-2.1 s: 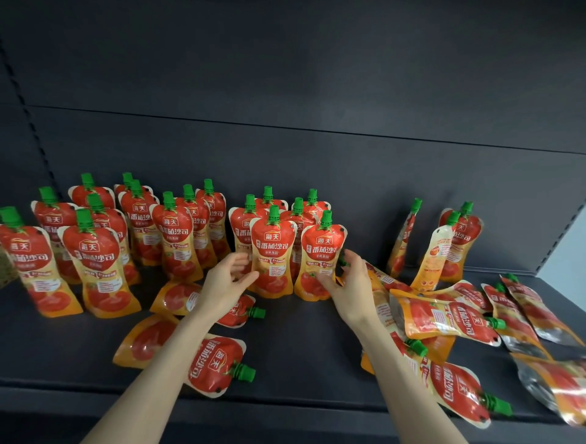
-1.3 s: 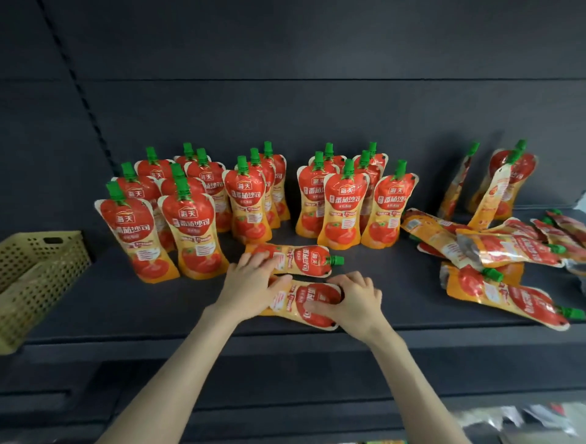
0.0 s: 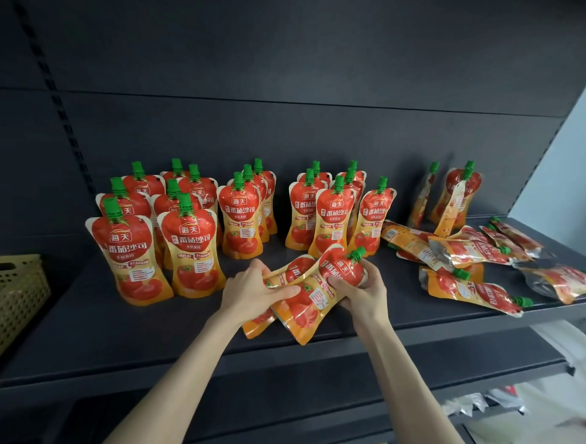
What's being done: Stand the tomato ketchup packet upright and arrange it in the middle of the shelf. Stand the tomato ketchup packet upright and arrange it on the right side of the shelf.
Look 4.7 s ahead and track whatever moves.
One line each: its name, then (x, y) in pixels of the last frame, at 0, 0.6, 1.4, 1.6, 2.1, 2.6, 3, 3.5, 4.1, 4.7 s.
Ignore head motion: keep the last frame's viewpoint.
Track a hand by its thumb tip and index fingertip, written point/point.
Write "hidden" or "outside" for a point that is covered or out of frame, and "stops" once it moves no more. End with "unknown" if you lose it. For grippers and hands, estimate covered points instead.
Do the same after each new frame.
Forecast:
red ketchup pouch with green cap: (319, 293) (313, 246) (326, 242) stops
red ketchup pouch with green cap: (279, 288) (268, 247) (274, 244) (274, 243) (271, 243) (271, 243) (271, 243) hidden hidden hidden
left hand: (300, 286)/(269, 273) (274, 253)/(261, 248) (280, 264)/(263, 245) (279, 264)/(263, 246) (274, 279)/(248, 253) (411, 291)/(408, 273) (523, 283)/(521, 273) (468, 209)/(447, 195) (456, 195)/(443, 191) (461, 209)/(434, 187)
right hand: (330, 274)/(353, 258) (316, 236)/(329, 210) (319, 262)/(334, 244) (319, 262)/(334, 243) (330, 269)/(344, 250) (460, 274)/(452, 268) (557, 279)/(547, 274) (503, 207)/(498, 204) (472, 195)/(468, 190) (476, 195)/(471, 191)

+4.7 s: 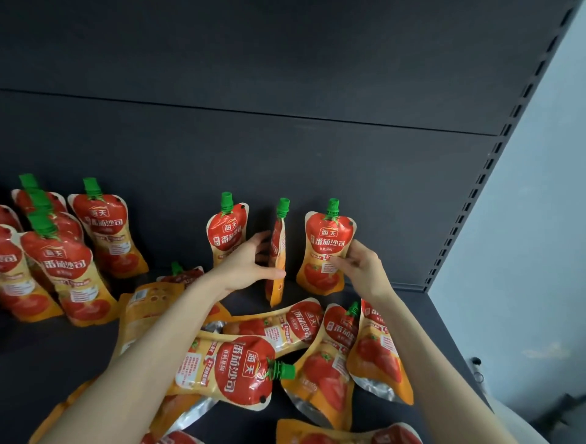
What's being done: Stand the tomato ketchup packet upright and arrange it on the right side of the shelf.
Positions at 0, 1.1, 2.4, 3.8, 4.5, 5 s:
red ketchup pouch with green cap: (326, 251) (340, 254) stops
red ketchup pouch with green cap: (277, 256) (288, 251) (290, 245) stops
red ketchup pouch with green cap: (226, 238) (226, 238) (226, 238) (235, 251) stops
red ketchup pouch with green cap: (190, 284) (190, 284) (190, 284) (195, 275) (176, 249) (182, 246)
left hand: (286, 275)/(273, 231) (296, 262)/(276, 238) (212, 268)/(210, 263) (176, 247)/(167, 226) (176, 231)/(170, 221) (184, 247)/(176, 229)
right hand: (333, 254)/(332, 245) (335, 261)/(345, 240) (293, 272)/(293, 265) (210, 257)/(255, 241) (223, 254)/(251, 239) (229, 258)/(254, 238)

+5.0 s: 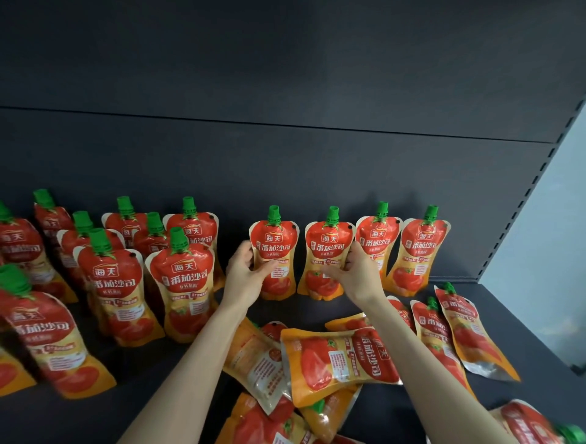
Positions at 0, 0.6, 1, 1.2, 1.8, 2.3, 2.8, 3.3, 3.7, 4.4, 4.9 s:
red ketchup pouch with green cap: (341, 361) (341, 361) (341, 361) (341, 361) (337, 367) (340, 365) (333, 365) (341, 357) (354, 327) (421, 309) (417, 289)
red ketchup pouch with green cap: (374, 318) (374, 318) (374, 318) (374, 318) (374, 318) (374, 318) (374, 318) (374, 318) (367, 318) (357, 318) (347, 287)
left hand: (278, 259)/(267, 242) (277, 267)/(265, 249) (279, 271)/(253, 245) (276, 297)/(264, 277) (259, 356)/(206, 359) (265, 359)/(228, 357) (264, 380)/(235, 355) (316, 345)/(284, 321) (326, 364)/(307, 329) (364, 331)/(327, 310) (340, 311)/(322, 291)
right hand: (320, 266)/(336, 245) (322, 268)/(334, 248) (331, 276)/(347, 256) (336, 303)/(342, 290) (334, 371)/(338, 350) (335, 375)/(384, 359) (333, 371)/(378, 367) (332, 373)/(386, 358) (375, 331)/(416, 320) (405, 314)/(422, 304) (406, 303)/(415, 282)

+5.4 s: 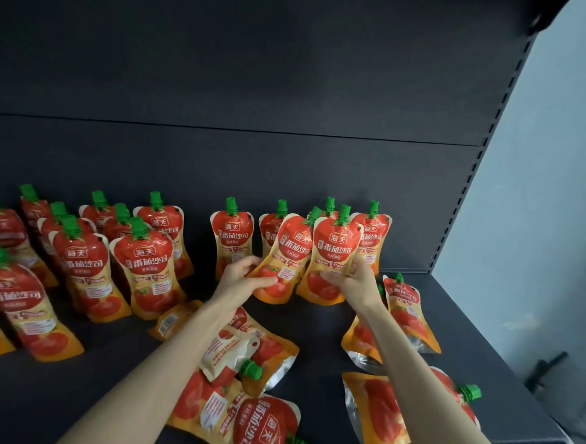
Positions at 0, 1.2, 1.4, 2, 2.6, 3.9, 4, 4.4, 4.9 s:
red ketchup pouch with green cap: (285, 258) (272, 262) (271, 262) (266, 254) stops
left hand: (279, 278)/(272, 266) (273, 285)/(265, 264) (272, 284)/(259, 263) (182, 323)/(180, 312) (50, 340)/outside (64, 367)/(48, 348) (103, 369)/(96, 352) (224, 361)/(208, 326) (248, 386)/(220, 331)
right hand: (321, 271)/(329, 251) (321, 277)/(332, 258) (320, 278)/(335, 257) (275, 306)/(276, 297) (139, 289)/(186, 257) (171, 307)/(192, 292) (191, 320)/(212, 304) (235, 363)/(267, 335) (252, 355)/(273, 334)

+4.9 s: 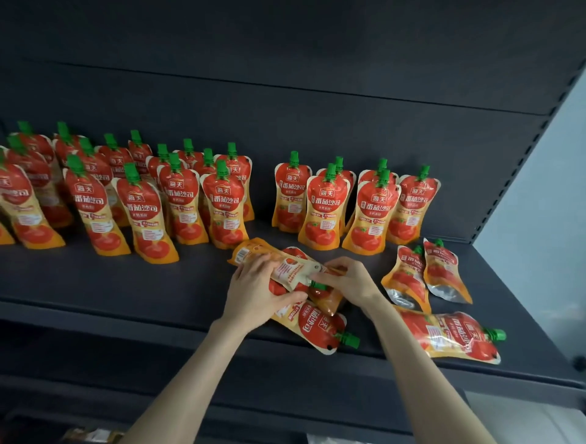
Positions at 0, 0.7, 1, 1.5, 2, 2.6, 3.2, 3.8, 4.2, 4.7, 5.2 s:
red ketchup pouch with green cap: (279, 266) (278, 257) (284, 233) (283, 225) (285, 225) (287, 222) (290, 208) stops
red ketchup pouch with green cap: (319, 279) (335, 267) (342, 246) (340, 233) (340, 232) (337, 228) (343, 218) stops
red ketchup pouch with green cap: (302, 317) (302, 317) (302, 317) (302, 317) (302, 317) (302, 317) (302, 317) (308, 322) (310, 321) (322, 307) (289, 267)
red ketchup pouch with green cap: (444, 336) (444, 336) (444, 336) (444, 336) (444, 336) (444, 336) (444, 336) (432, 331) (431, 329) (436, 327) (369, 271)
left hand: (306, 293)/(281, 257) (301, 267)/(291, 262) (282, 221)/(282, 222) (286, 208)/(281, 200) (290, 236)/(280, 218) (288, 236)/(277, 217) (325, 301)/(310, 274) (340, 319)/(315, 288) (344, 323)/(315, 306) (351, 304)/(317, 300) (300, 251)/(287, 233)
right hand: (308, 276)/(322, 267) (342, 262)/(346, 251) (358, 249)/(362, 248) (351, 240)/(352, 228) (332, 246)/(344, 223) (332, 241)/(343, 222) (380, 287)/(385, 276) (425, 333)/(433, 299) (445, 327)/(457, 301) (465, 323)/(479, 285) (371, 252)/(391, 205)

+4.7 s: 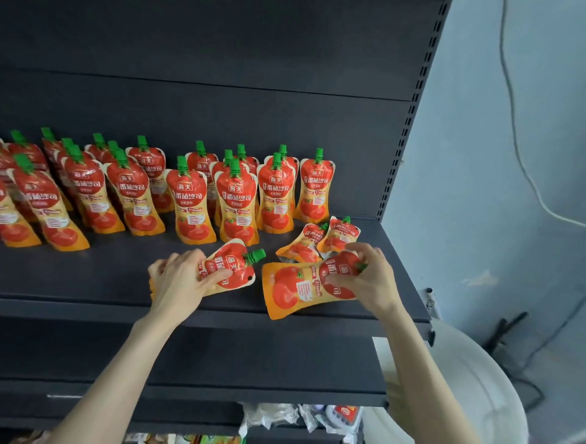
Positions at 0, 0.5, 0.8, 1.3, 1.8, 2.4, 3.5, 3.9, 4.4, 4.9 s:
red ketchup pouch with green cap: (207, 273) (170, 238) (162, 227) (165, 223) stops
red ketchup pouch with green cap: (311, 284) (241, 236) (218, 229) (222, 225) (216, 225) stops
red ketchup pouch with green cap: (303, 244) (303, 244) (303, 244) (303, 244) (303, 244) (303, 244) (308, 250) (311, 254) (315, 216) (306, 212)
red ketchup pouch with green cap: (339, 235) (339, 235) (339, 235) (339, 235) (339, 235) (339, 235) (340, 239) (339, 241) (353, 218) (348, 210)
left hand: (230, 268)/(203, 267) (177, 222)/(169, 209) (172, 233)/(164, 208) (172, 246)/(166, 225) (169, 248)/(166, 225) (159, 251)/(148, 230) (311, 239)/(287, 233) (320, 245)/(309, 251) (319, 224)/(312, 210) (314, 230)/(301, 212)
right hand: (326, 275)/(342, 244) (241, 219)/(257, 178) (213, 232)/(224, 211) (212, 248)/(229, 229) (209, 251)/(228, 231) (214, 253)/(237, 236) (337, 237)/(347, 237) (335, 243)/(352, 238) (352, 231)/(361, 223) (342, 232)/(351, 218)

